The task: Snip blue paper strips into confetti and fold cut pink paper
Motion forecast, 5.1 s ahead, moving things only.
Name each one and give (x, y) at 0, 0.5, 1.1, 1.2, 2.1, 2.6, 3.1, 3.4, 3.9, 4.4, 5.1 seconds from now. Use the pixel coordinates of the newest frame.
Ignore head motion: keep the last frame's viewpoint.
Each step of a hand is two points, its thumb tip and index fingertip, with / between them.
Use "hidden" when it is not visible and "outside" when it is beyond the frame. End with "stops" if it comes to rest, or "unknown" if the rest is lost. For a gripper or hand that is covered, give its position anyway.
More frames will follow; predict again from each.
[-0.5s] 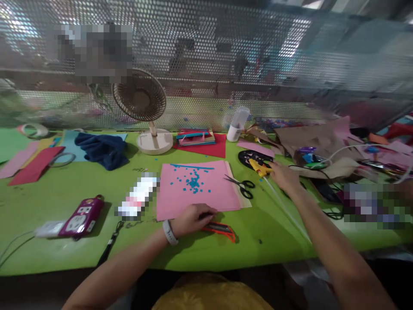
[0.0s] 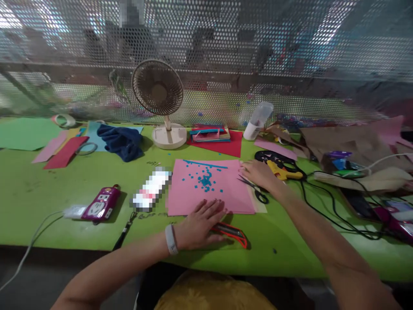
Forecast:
black scissors: (256, 189) (263, 190) (273, 192) stops
pink sheet with blue confetti: (209, 185) (209, 185) (209, 185) (209, 185) (210, 174) (212, 171) (214, 160) stops
stack of pink and yellow paper: (257, 205) (257, 205) (257, 205) (257, 205) (257, 205) (257, 205) (257, 205) (241, 196) (237, 189) (236, 186) (239, 192)
plain pink paper sheet: hidden hidden hidden hidden (217, 200) (217, 200) (217, 200) (216, 194) (212, 192) (210, 187) (229, 182)
left hand: (225, 243)/(230, 212) (217, 239)/(221, 207) (197, 214)/(197, 191) (196, 210)/(197, 189) (184, 184)/(180, 171) (186, 181)/(184, 182) (192, 170)/(190, 169) (191, 167)/(191, 166) stops
right hand: (241, 170)/(238, 170) (255, 178)/(252, 177) (237, 211)/(231, 190) (236, 209)/(232, 189) (243, 193)/(239, 192) (242, 189)/(239, 188) (242, 179)/(240, 170) (237, 208)/(227, 193) (232, 197)/(224, 190) (237, 188)/(220, 181) (294, 183)/(267, 167)

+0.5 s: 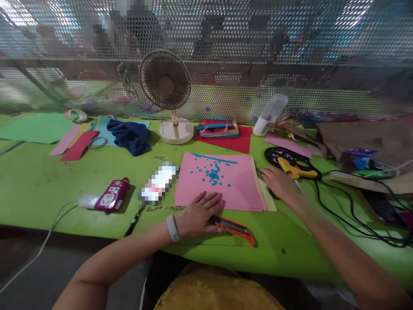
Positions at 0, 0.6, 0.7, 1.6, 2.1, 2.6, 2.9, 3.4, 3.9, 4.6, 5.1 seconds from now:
black scissors: (272, 187) (284, 189) stops
pink sheet with blue confetti: (217, 180) (217, 180) (217, 180) (217, 169) (219, 166) (221, 155) (221, 154) (220, 153) (222, 153) (220, 154) (218, 155)
stack of pink and yellow paper: (267, 201) (267, 201) (267, 201) (267, 201) (267, 201) (267, 201) (248, 192) (245, 185) (244, 181) (248, 188) (265, 190)
plain pink paper sheet: hidden hidden hidden (225, 195) (225, 195) (225, 195) (224, 189) (219, 187) (217, 182) (240, 178) (226, 192)
left hand: (223, 234)/(227, 203) (203, 208)/(204, 186) (203, 205)/(203, 184) (191, 178)/(187, 165) (193, 176)/(191, 176) (198, 165)/(197, 163) (197, 162)/(197, 160) stops
right hand: (264, 174)/(260, 173) (244, 207)/(239, 185) (243, 205)/(239, 185) (250, 189)/(246, 188) (250, 186)/(246, 184) (250, 175)/(249, 165) (244, 204)/(234, 189) (239, 192)/(231, 185) (244, 184)/(227, 177) (310, 180)/(282, 162) (271, 195)/(250, 186)

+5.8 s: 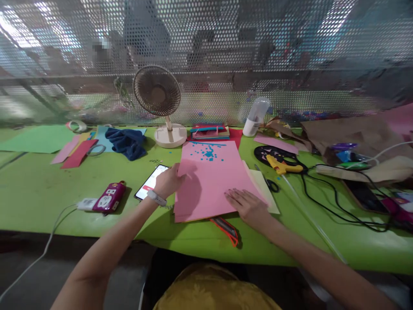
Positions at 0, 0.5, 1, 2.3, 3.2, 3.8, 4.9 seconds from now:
orange utility knife: (225, 230) (221, 228) (251, 161) (245, 153) stops
stack of pink and yellow paper: (254, 191) (257, 191) (257, 191) (261, 195) (254, 194) stops
left hand: (186, 175)/(181, 164) (206, 211)/(209, 187) (204, 224)/(207, 190) unknown
right hand: (242, 204)/(226, 196) (227, 239)/(221, 222) (256, 170)/(255, 164) (246, 164)/(242, 159) (241, 218)/(231, 194) (242, 205)/(237, 206) (225, 181)/(221, 173)

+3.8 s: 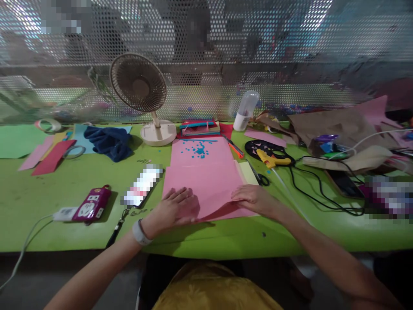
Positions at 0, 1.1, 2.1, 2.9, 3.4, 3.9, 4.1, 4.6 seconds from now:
plain pink paper sheet: (205, 191) (201, 188) (202, 180) (199, 180) (199, 179) stops
left hand: (195, 220)/(198, 197) (204, 209)/(211, 189) (196, 197)/(203, 182) (196, 208)/(200, 183) stops
right hand: (234, 202)/(229, 203) (216, 179)/(212, 171) (217, 194)/(206, 190) (211, 215)/(200, 191) (209, 210)/(200, 190) unknown

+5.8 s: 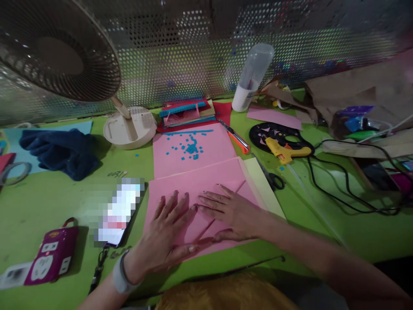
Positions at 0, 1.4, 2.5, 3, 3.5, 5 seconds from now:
plain pink paper sheet: hidden (195, 199) (196, 202) (196, 203) (194, 201) (194, 209)

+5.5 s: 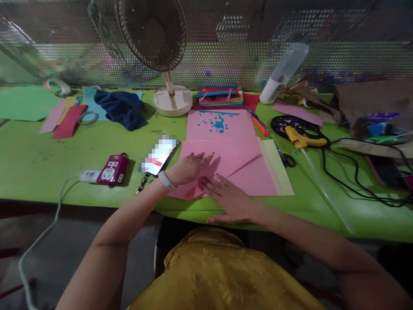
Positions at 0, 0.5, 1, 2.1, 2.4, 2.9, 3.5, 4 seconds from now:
plain pink paper sheet: (217, 161) (217, 162) (218, 163) (230, 161) (228, 162) (226, 161) (228, 164) (227, 159)
left hand: (198, 168)/(214, 156) (199, 169)/(214, 158) (195, 175)/(202, 156) (205, 153)/(201, 157) (204, 155)/(202, 158) stops
right hand: (209, 225)/(200, 186) (209, 195)/(202, 181) (231, 161)/(230, 146) (257, 149)/(254, 150) (247, 153)/(246, 152) (249, 155)/(246, 152) (250, 156)/(248, 151) (253, 151)/(251, 150)

